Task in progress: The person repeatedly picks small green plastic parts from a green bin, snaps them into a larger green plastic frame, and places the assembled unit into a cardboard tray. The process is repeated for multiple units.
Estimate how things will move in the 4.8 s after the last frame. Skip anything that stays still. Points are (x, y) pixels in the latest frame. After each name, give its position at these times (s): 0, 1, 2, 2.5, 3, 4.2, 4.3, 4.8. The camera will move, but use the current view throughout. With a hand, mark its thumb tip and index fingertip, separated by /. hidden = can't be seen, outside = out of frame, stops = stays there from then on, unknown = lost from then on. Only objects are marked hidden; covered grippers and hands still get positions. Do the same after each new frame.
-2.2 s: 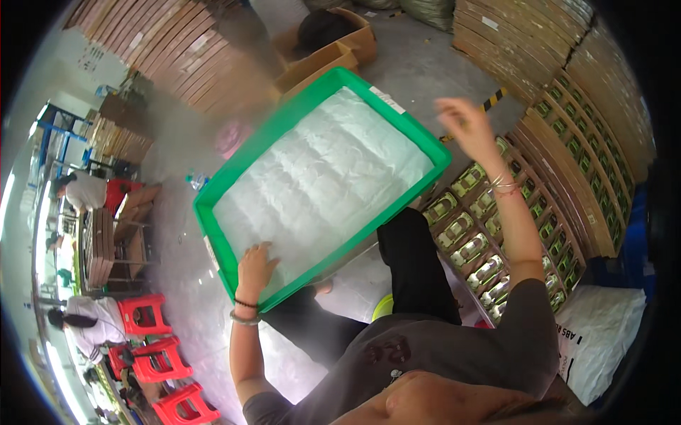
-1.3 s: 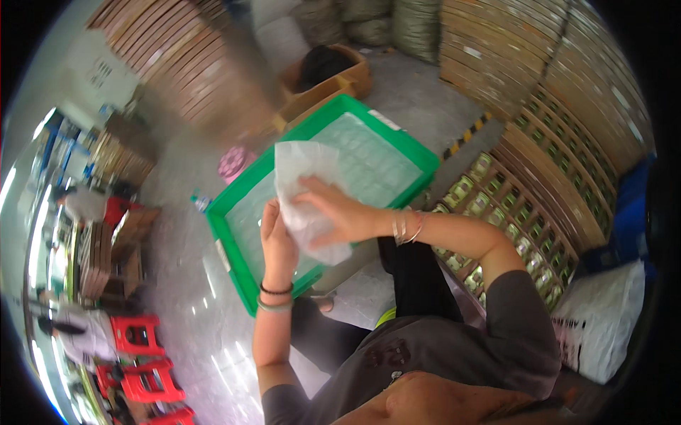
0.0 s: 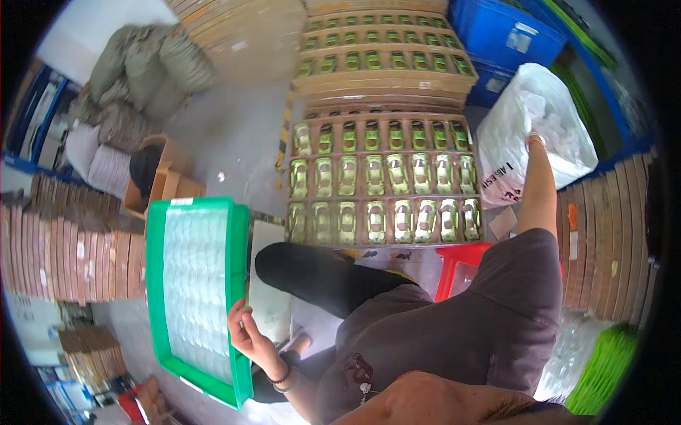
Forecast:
white woven resin sack: (532, 133) (510, 161) stops
green toy car shell: (326, 137) (314, 141) (188, 350) (220, 377) (212, 377) (214, 372) (215, 371) (210, 375)
clear plastic window insert: hidden hidden hidden (218, 272) (204, 282) (216, 349) (216, 347) (231, 336)
left hand: (243, 314)/(248, 310) (262, 354)/(269, 348) (275, 318)/(248, 293) (261, 353)/(257, 334) (237, 358)/(244, 334) (235, 355)/(243, 331) (235, 355)/(244, 330) (237, 348)/(248, 326)
right hand: (523, 125)/(526, 126) (329, 149)/(331, 147) (253, 281)/(252, 273) (225, 276)/(217, 274) (193, 282)/(195, 286) (216, 344)/(212, 344) (217, 344)/(214, 343) (229, 332)/(219, 333)

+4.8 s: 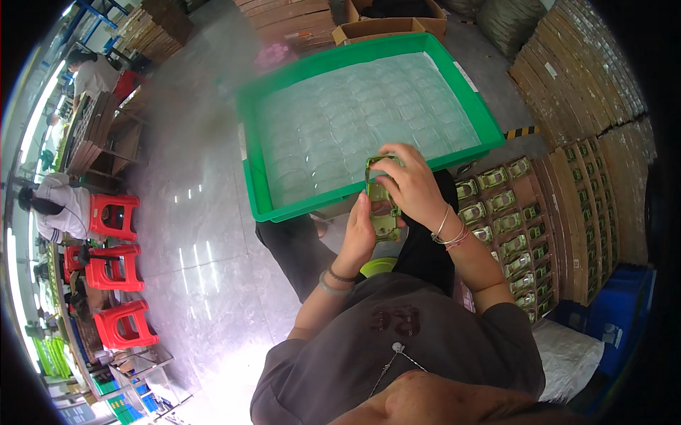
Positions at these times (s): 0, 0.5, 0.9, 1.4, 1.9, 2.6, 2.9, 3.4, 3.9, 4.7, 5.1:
green toy car shell: (383, 198) (399, 189) (443, 191) (524, 198) (527, 187) stops
green toy car shell: (531, 211) (531, 211) (531, 211) (531, 211) (534, 217) (400, 195) (368, 196) (368, 188) (401, 187) (407, 195) (421, 206)
clear plastic window insert: hidden hidden hidden hidden hidden hidden (419, 111) (442, 92) (402, 171) (406, 179) hidden
left hand: (364, 193)/(387, 194) (383, 190)/(385, 192) (423, 199)/(424, 191) (381, 221)/(382, 217) (402, 221)/(404, 215) (383, 201)/(398, 193) (351, 199)/(371, 195) (346, 192)/(372, 189) (367, 185)/(397, 178) (380, 189)/(403, 188) (413, 199)/(417, 199)
right hand: (383, 179)/(378, 167) (392, 191)/(395, 182) (428, 193)/(428, 191) (520, 201)/(519, 204) (528, 212)/(536, 219) (414, 149)/(413, 141) (410, 130)/(418, 114) (443, 95)/(441, 92) (417, 177)/(415, 161) (409, 170)/(409, 161) (421, 203)/(421, 184)

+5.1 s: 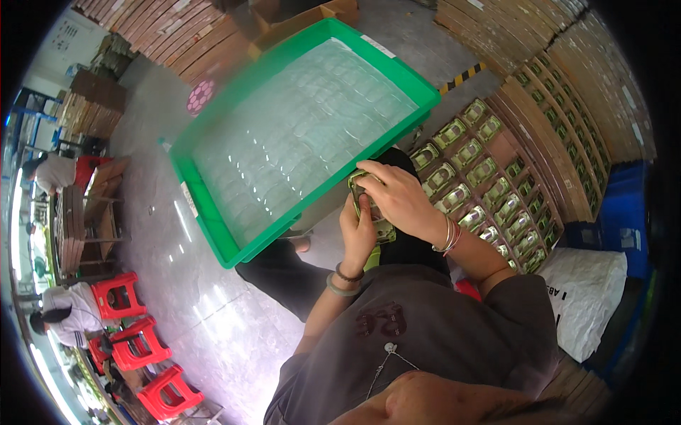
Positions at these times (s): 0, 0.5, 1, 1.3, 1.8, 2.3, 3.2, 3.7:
green toy car shell: (369, 202) (386, 188) (391, 181) (395, 180) (415, 177) (498, 157) (503, 146) (503, 146)
green toy car shell: (515, 168) (515, 168) (515, 168) (515, 168) (515, 168) (515, 168) (401, 190) (309, 200)
left hand: (364, 194)/(369, 192) (379, 186)/(379, 190) (387, 177)/(390, 179) (387, 177)/(389, 183) (414, 179)/(412, 179) (398, 201)/(397, 194) (384, 215)/(368, 179) (293, 227)/(305, 201)
right hand: (372, 196)/(363, 179) (387, 184)/(392, 184) (399, 178)/(401, 157) (400, 178)/(404, 163) (418, 180)/(420, 179) (502, 158)/(498, 166) (411, 155)/(400, 143) (347, 103)/(339, 92)

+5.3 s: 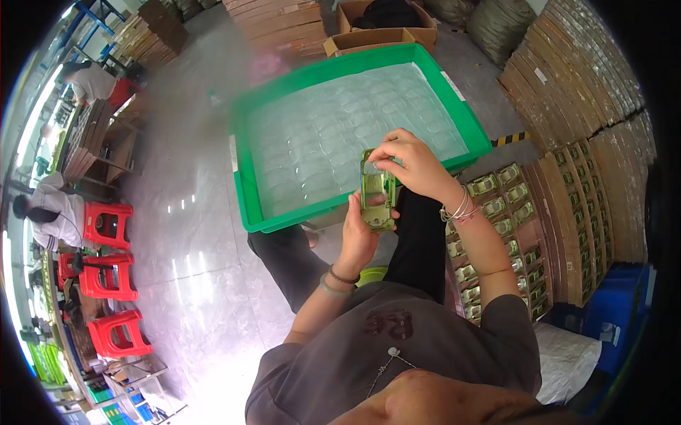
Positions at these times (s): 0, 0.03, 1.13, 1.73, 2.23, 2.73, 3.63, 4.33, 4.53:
green toy car shell: (378, 189) (378, 189) (387, 204) (409, 206) (425, 206) (459, 212) (467, 217) (518, 232) (530, 233)
left hand: (349, 194)/(375, 186) (349, 194)/(375, 186) (383, 197)/(391, 189) (403, 205)/(411, 194) (419, 206)/(425, 199) (448, 212)/(454, 207) (453, 213)/(453, 213) (454, 238)/(453, 222) (434, 232)/(435, 224)
right hand: (380, 168)/(373, 162) (381, 168)/(373, 162) (389, 203)/(383, 186) (412, 206)/(414, 193) (427, 209)/(429, 202) (459, 217)/(473, 203) (457, 217)/(462, 221) (512, 230)/(511, 234) (525, 238)/(523, 248)

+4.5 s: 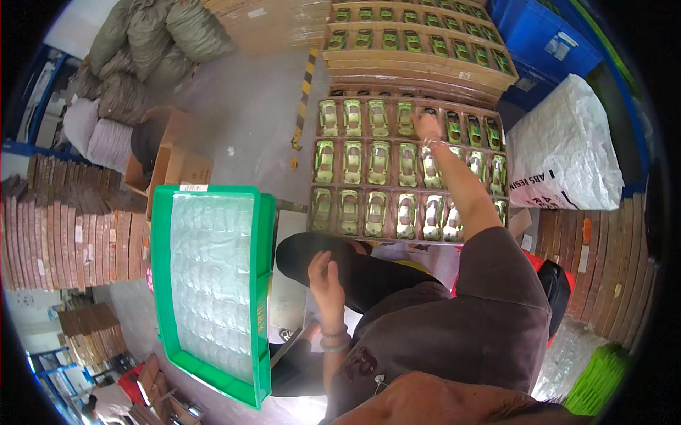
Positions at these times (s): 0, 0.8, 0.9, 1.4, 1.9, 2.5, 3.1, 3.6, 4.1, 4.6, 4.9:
green toy car shell: (430, 118) (395, 132) (353, 197) (279, 337) (261, 322) (261, 310) (270, 302) (275, 299) (275, 294) (272, 294) (273, 283)
clear plastic window insert: hidden hidden hidden (245, 235) (226, 284) (245, 336) (235, 334) (240, 330) (242, 324) (244, 330) hidden
left hand: (332, 264)/(327, 256) (314, 307)/(301, 294) (306, 314)/(281, 297) (270, 359)/(275, 334) (248, 351)/(257, 320) (251, 341)/(257, 316) (256, 340)/(264, 312) (254, 342)/(264, 313) (253, 342)/(263, 313) (252, 341)/(254, 316) (255, 327)/(259, 317)
right hand: (409, 117)/(420, 121) (397, 120)/(384, 110) (351, 180)/(329, 176) (254, 235)/(245, 237) (234, 281)/(221, 292) (261, 327)/(244, 331) (237, 326)/(229, 324) (242, 322)/(231, 324) (246, 319)/(234, 318) (248, 319)/(224, 323) (263, 317)/(237, 322)

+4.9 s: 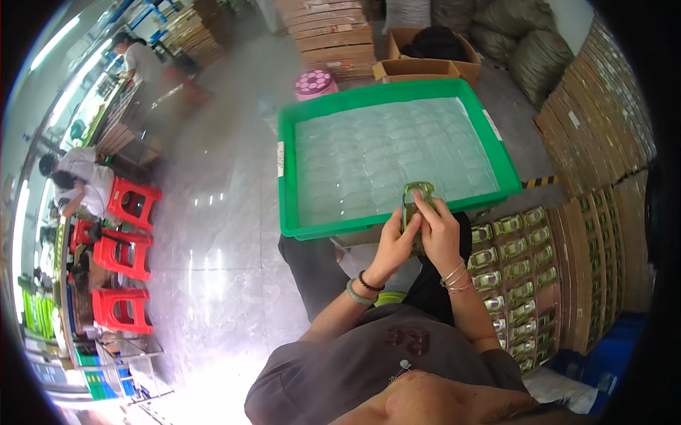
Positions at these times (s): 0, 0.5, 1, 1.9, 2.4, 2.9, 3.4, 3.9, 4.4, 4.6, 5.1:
green toy car shell: (418, 212) (431, 229) (456, 253) (531, 279) hidden hidden hidden hidden hidden hidden hidden
green toy car shell: hidden hidden (566, 306) (566, 306) (559, 309) (462, 286) (383, 252) (368, 249) (376, 230) (394, 218) (394, 218)
clear plastic window insert: hidden hidden hidden hidden hidden hidden hidden (400, 153) (436, 134) (446, 158) (403, 190)
left hand: (416, 213)/(417, 213) (430, 225)/(431, 225) (479, 255)/(479, 254) (452, 267)/(452, 265) (447, 269)/(447, 266) (443, 300)/(455, 258) (380, 258)/(388, 246) (364, 252)/(374, 242) (358, 226)/(387, 230) (376, 213)/(405, 222) (368, 211)/(402, 218)
right hand: (422, 217)/(416, 194) (438, 225)/(440, 221) (483, 256)/(482, 260) (532, 292)/(526, 300) (550, 312)/(554, 309) (457, 278)/(440, 267) (450, 145)/(450, 140) (408, 159)/(405, 157) (437, 142)/(433, 129) (444, 153)/(441, 140) (423, 192)/(420, 184)

